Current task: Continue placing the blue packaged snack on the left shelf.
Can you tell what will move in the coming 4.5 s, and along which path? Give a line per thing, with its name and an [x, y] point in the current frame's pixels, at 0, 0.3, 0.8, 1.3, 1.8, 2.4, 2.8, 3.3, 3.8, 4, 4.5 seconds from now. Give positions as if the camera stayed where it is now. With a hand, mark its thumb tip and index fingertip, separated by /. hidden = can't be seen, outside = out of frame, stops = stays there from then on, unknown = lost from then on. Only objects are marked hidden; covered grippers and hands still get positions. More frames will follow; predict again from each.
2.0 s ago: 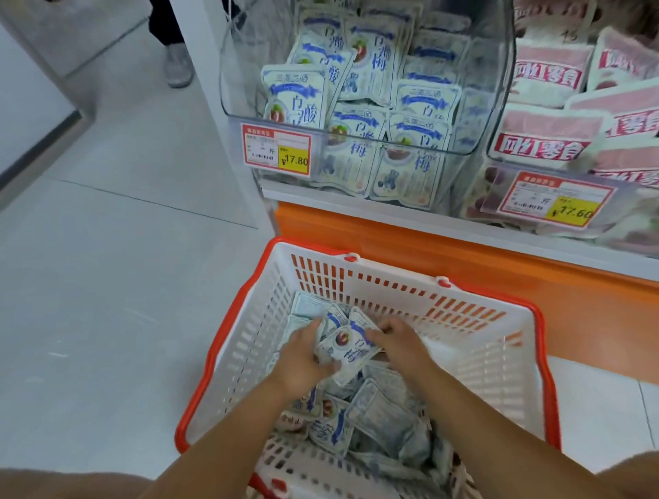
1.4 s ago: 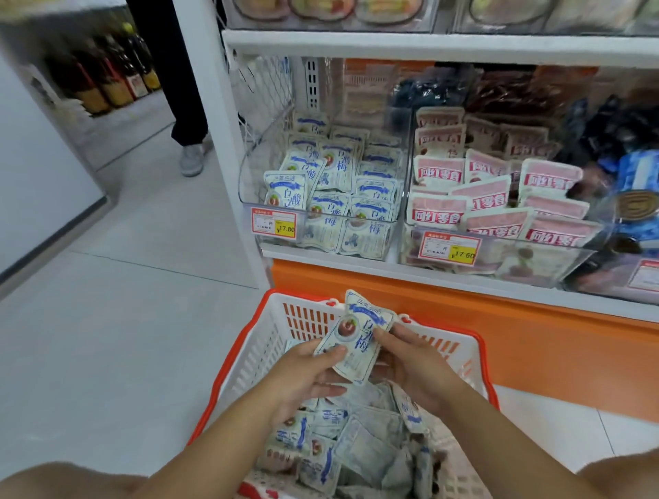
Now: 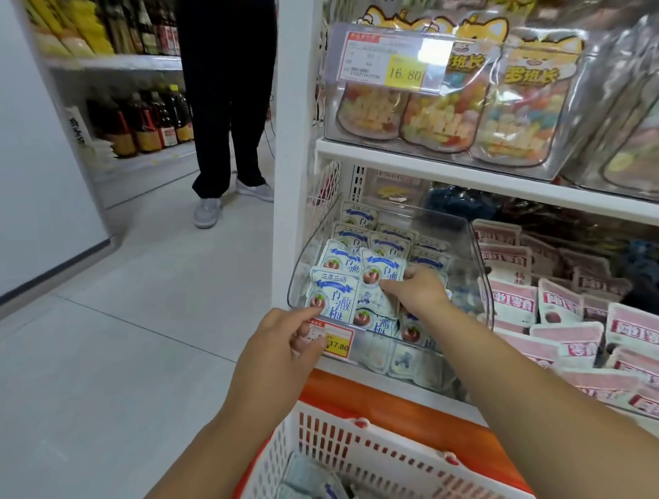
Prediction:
blue and white plum snack packet: [378, 280] [382, 286] [390, 288] stops
blue and white plum snack packet: hidden hidden hidden outside outside [428, 470] [449, 265] [429, 254] [437, 256] stops
left hand: [323, 334]/[324, 300] [316, 349]/[318, 318] outside outside outside [414, 462]/[408, 441] [393, 303]/[397, 260] [387, 306]/[406, 247] [398, 299]/[406, 241] [423, 297]/[426, 254] outside
right hand: [378, 281]/[394, 291] [391, 275]/[416, 264] outside outside outside outside/[431, 467] [454, 260]/[465, 233] [440, 231]/[444, 214] [438, 226]/[448, 227] [452, 256]/[443, 233] outside

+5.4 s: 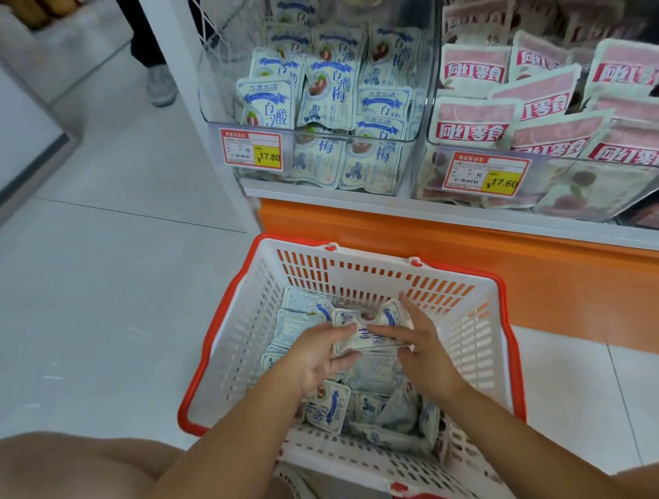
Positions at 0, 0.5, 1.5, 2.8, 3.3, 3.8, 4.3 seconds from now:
blue and white plum snack packet: [371, 328] [367, 326] [399, 57] [384, 82] stops
blue and white plum snack packet: hidden hidden hidden [368, 368] [375, 380] [368, 333] [363, 316]
left hand: [358, 323]/[354, 322] [351, 317]/[355, 316] [326, 110]/[336, 42] [346, 312]/[355, 292] [360, 369]/[356, 368] [347, 324]/[350, 320] [349, 317]/[341, 315]
right hand: [401, 346]/[371, 319] [384, 296]/[377, 306] [384, 21]/outside [395, 296]/[384, 283] [389, 384]/[396, 381] [391, 335]/[378, 315] [388, 322]/[388, 316]

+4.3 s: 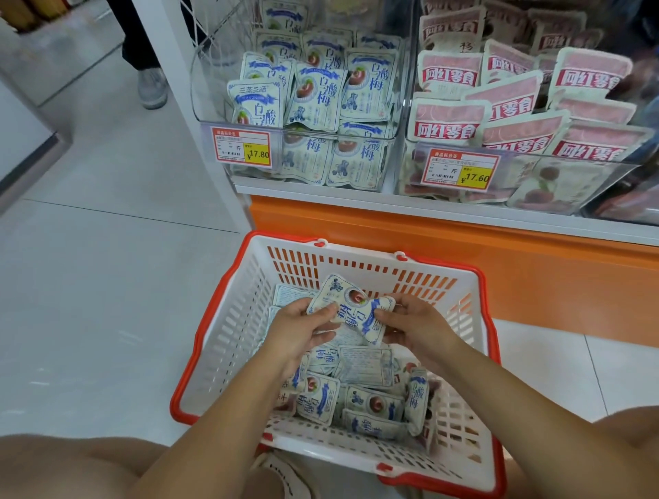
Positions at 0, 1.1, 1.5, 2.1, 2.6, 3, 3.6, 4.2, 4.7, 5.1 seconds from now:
blue and white plum snack packet: [351, 308] [350, 16] [301, 124] [307, 134] stops
blue and white plum snack packet: hidden hidden hidden hidden [363, 399] [353, 380] [359, 323] [357, 317] [363, 260] [371, 32]
left hand: [338, 309]/[330, 307] [305, 88]/[303, 34] [266, 128]/[289, 85] [258, 125]/[276, 111] [324, 367]/[329, 351] [338, 360]/[331, 336] [336, 316]/[335, 315] [358, 328]/[356, 319] [356, 265]/[361, 251] [304, 96]/[300, 67]
right hand: [374, 313]/[375, 308] [356, 44]/[372, 4] [300, 134]/[304, 107] [345, 77]/[348, 54] [375, 407]/[390, 411] [351, 358]/[358, 361] [372, 319]/[360, 312] [365, 310]/[362, 319] [373, 244]/[378, 233] [371, 33]/[387, 14]

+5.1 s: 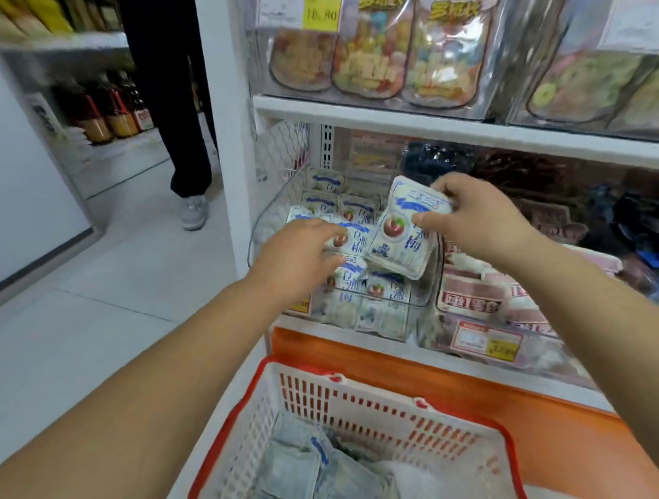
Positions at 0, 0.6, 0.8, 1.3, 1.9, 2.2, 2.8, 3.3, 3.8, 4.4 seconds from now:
blue and white plum snack packet: [408, 226] [390, 252] stops
blue and white plum snack packet: hidden hidden hidden hidden hidden outside [370, 487] [424, 344] [389, 273] [388, 289]
left hand: [346, 259]/[343, 234] [350, 274]/[356, 235] [356, 266]/[359, 232] outside/[306, 479] outside outside/[292, 483] [363, 493]/[357, 493] [382, 365]/[375, 340] [339, 272]/[347, 236] [332, 263]/[341, 239]
right hand: [406, 224]/[419, 213] [401, 226]/[400, 223] [395, 217]/[391, 210] [365, 481]/[360, 461] outside outside [402, 475]/[382, 470] [434, 361]/[445, 336] [390, 265]/[394, 244] [398, 236]/[394, 212]

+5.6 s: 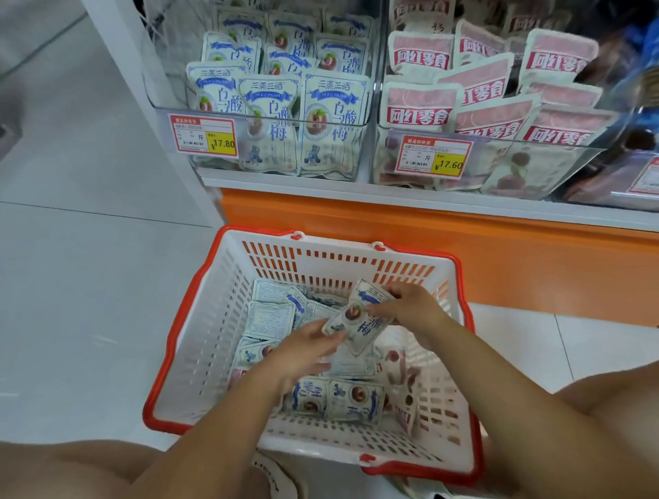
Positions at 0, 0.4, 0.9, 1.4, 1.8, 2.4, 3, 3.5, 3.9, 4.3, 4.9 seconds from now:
blue and white plum snack packet: [360, 315] [371, 305] [353, 258] [317, 13] outside outside [248, 13] stops
blue and white plum snack packet: hidden hidden hidden hidden hidden hidden hidden [345, 356] [338, 360] [321, 340] [341, 312]
left hand: [344, 332]/[339, 325] [349, 324]/[352, 319] [336, 282]/[337, 270] [218, 107]/[200, 56] [208, 114]/[208, 105] [201, 116]/[206, 102] [194, 111]/[193, 89] [293, 327]/[296, 309] [323, 344]/[315, 335] [308, 315]/[310, 326] [328, 309]/[325, 297]
right hand: [369, 309]/[371, 304] [400, 275]/[385, 283] [367, 263]/[360, 250] outside outside outside outside [364, 325]/[358, 316] [357, 371]/[362, 356] [351, 341]/[352, 340] [357, 296]/[350, 292]

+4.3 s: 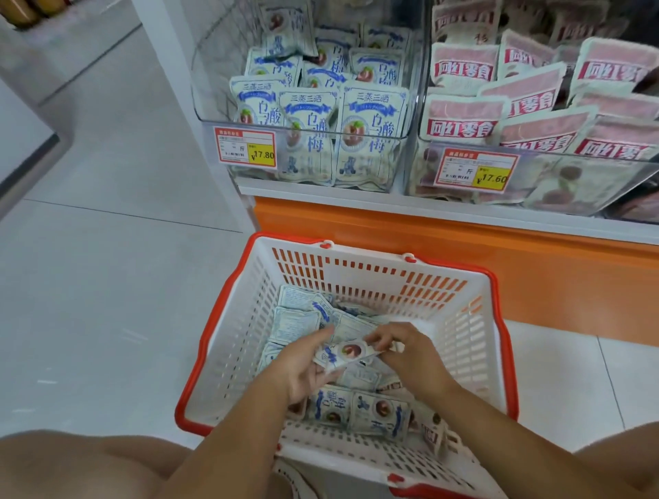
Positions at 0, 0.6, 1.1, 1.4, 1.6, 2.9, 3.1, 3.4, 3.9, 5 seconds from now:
blue and white plum snack packet: [348, 353] [371, 326] [365, 292] [328, 270] [322, 225] [263, 12] [263, 16] [263, 18] [264, 26] outside
left hand: [334, 326]/[336, 337] [358, 322]/[354, 309] [352, 301]/[352, 300] [332, 267]/[334, 253] [330, 220]/[335, 208] [229, 98]/[203, 53] [229, 99]/[204, 55] [228, 100]/[204, 57] [228, 102]/[203, 59] [231, 147]/[225, 114]
right hand: [378, 355]/[380, 354] [387, 310]/[380, 305] [351, 333]/[352, 299] [362, 273]/[356, 260] [337, 234]/[328, 226] [271, 32]/outside [264, 30]/outside [258, 41]/[299, 5] [256, 51]/outside [295, 43]/[288, 7]

